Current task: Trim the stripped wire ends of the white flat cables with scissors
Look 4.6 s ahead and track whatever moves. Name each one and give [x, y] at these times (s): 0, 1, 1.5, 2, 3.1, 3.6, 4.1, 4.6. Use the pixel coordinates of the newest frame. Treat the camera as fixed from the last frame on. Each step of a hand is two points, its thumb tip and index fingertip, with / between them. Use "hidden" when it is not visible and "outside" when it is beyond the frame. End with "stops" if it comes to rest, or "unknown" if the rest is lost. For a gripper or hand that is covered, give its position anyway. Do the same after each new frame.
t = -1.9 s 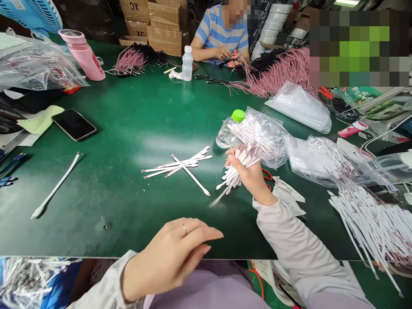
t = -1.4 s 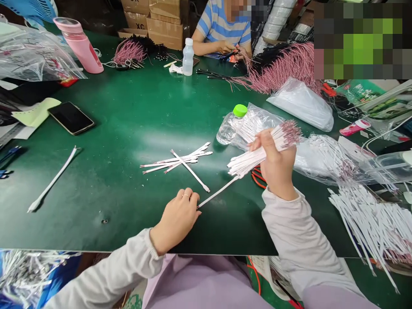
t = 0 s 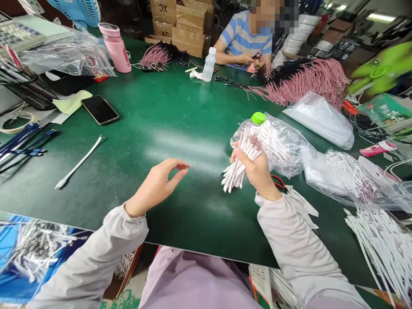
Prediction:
large bundle of white flat cables: [241, 163] hidden hidden [78, 125] [27, 121] [41, 124] [50, 124] [43, 112]
white wiping cloth: [301, 206] [301, 206] [273, 205] [225, 152] [207, 114] [124, 137] [191, 126] [107, 268]
right hand: [235, 149]/[234, 145] [301, 202]/[299, 194] [281, 210]/[279, 199] [224, 162]/[222, 148] [210, 120]/[208, 115] [144, 142]/[122, 138] [202, 132]/[190, 125] [124, 271]/[110, 281]

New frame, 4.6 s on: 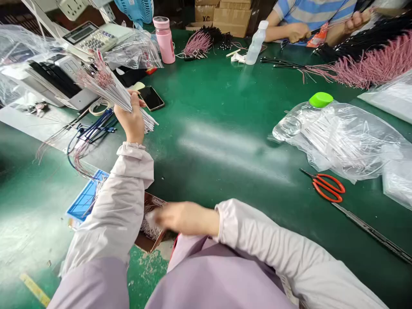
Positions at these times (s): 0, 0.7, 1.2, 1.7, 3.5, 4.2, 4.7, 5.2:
large bundle of white flat cables: [120, 95] [117, 67] [131, 49] [170, 130] [245, 154] [235, 171] stops
white wiping cloth: [153, 220] [200, 189] [137, 186] [302, 192] [317, 195] stops
left hand: [134, 91]/[139, 95] [149, 75]/[151, 81] [158, 68]/[160, 78] [188, 130]/[186, 132] [254, 145]/[258, 151] [256, 169]/[254, 163] [251, 165]/[248, 160] [251, 165]/[248, 160]
right hand: [165, 226]/[155, 230] [204, 198]/[192, 195] [147, 193]/[136, 196] [317, 200]/[310, 180] [237, 158]/[231, 160] [258, 151]/[252, 156] [255, 153]/[253, 158] [252, 154]/[250, 160]

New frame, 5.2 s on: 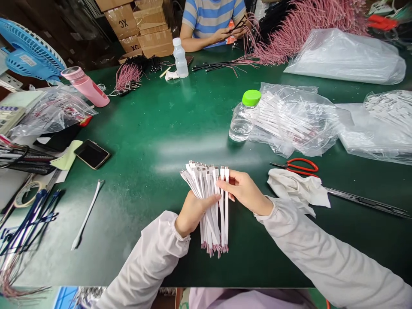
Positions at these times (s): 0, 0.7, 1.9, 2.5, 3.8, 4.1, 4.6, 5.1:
large bundle of white flat cables: [209, 207] [207, 205] [209, 207] [198, 204] [196, 197] [195, 198] [197, 201] [201, 203]
single white flat cable: hidden hidden hidden [229, 204] [221, 198] [220, 196] [238, 201] outside
left hand: [221, 194]/[218, 184] [217, 188]/[216, 183] [223, 193]/[220, 190] [217, 187]/[214, 195] [219, 199]/[212, 203] [217, 196]/[211, 201] [211, 184]/[209, 180] [216, 188]/[213, 185]
right hand: [216, 182]/[219, 185] [219, 178]/[219, 180] [216, 184]/[214, 187] [223, 173]/[220, 180] [224, 196]/[232, 197] [222, 193]/[232, 195] [218, 179]/[222, 179] outside

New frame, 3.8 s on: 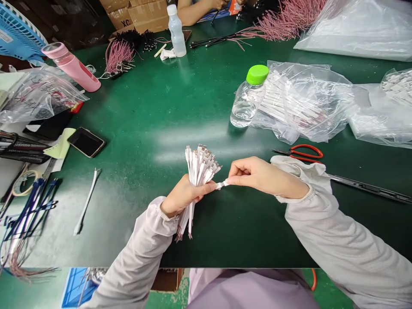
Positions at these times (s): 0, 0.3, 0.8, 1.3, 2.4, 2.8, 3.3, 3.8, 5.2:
large bundle of white flat cables: [194, 185] [193, 185] [195, 189] [200, 191] [206, 195] stops
single white flat cable: [220, 185] [220, 183] [238, 188] outside hidden hidden hidden hidden hidden
left hand: [218, 186]/[212, 190] [217, 184]/[210, 189] [210, 172]/[208, 168] [215, 176]/[213, 172] [220, 180]/[218, 172] [222, 181]/[220, 177] [220, 180]/[219, 177] [225, 186]/[222, 171] [221, 182]/[219, 173]
right hand: [223, 183]/[232, 184] [222, 181]/[231, 182] [218, 166]/[222, 167] unknown

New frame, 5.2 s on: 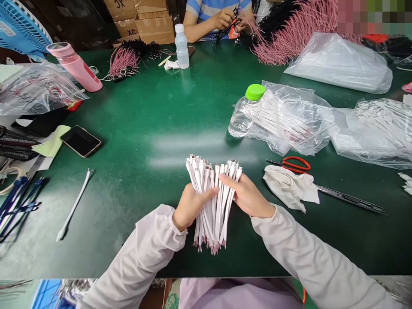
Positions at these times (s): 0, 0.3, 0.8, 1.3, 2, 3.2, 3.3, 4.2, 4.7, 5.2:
large bundle of white flat cables: [203, 202] [202, 202] [204, 201] [203, 201] [204, 201] [203, 204] [204, 203] [202, 201] [194, 191] [195, 194]
smaller bundle of white flat cables: [225, 202] [225, 207] [232, 202] [232, 201] [232, 205] [236, 199] [236, 199] [230, 202] [227, 216] [229, 212]
left hand: [220, 188]/[217, 179] [223, 189]/[218, 191] [220, 187]/[217, 179] [218, 184]/[216, 183] [224, 191]/[218, 194] [221, 188]/[218, 194] [221, 188]/[220, 192] [217, 186]/[217, 182] [215, 181]/[212, 178] [218, 188]/[214, 188]
right hand: [220, 175]/[216, 176] [216, 183]/[215, 185] [221, 176]/[223, 179] [219, 179]/[226, 180] [218, 172]/[219, 183] [224, 173]/[214, 172] [223, 174]/[217, 176] [221, 187]/[212, 179] [206, 199]/[208, 196] [208, 193]/[208, 186]

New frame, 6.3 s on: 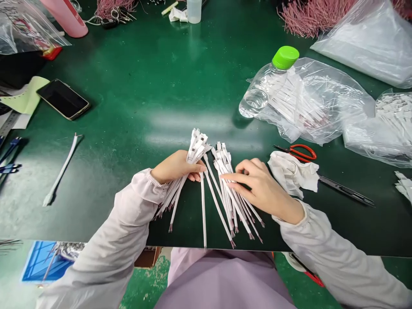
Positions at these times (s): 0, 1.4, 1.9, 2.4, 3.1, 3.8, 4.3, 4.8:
large bundle of white flat cables: [184, 172] [180, 169] [180, 171] [102, 241] [140, 288] [151, 269] [151, 268] [145, 269]
white wiping cloth: [293, 173] [297, 48] [294, 94] [297, 113] [302, 153] [169, 245] [173, 237] [189, 208]
clear bottle with green cap: [266, 84] [266, 84] [270, 85] [323, 128] [283, 131] [232, 180] stops
single white flat cable: [203, 209] [208, 207] [207, 211] [155, 187] [170, 221] [175, 216] [176, 221] [178, 234]
left hand: [208, 168]/[204, 171] [205, 168]/[202, 172] [204, 170]/[201, 172] [124, 205]/[123, 209] [164, 264]/[165, 270] [168, 257]/[170, 260] [168, 257]/[174, 253] [161, 267]/[169, 260]
right hand: [232, 182]/[223, 176] [293, 48]/[292, 39] [301, 58]/[297, 61] [330, 106]/[297, 107] [294, 125]/[298, 109] [169, 242]/[170, 251] [170, 236]/[174, 244] [183, 203]/[194, 206]

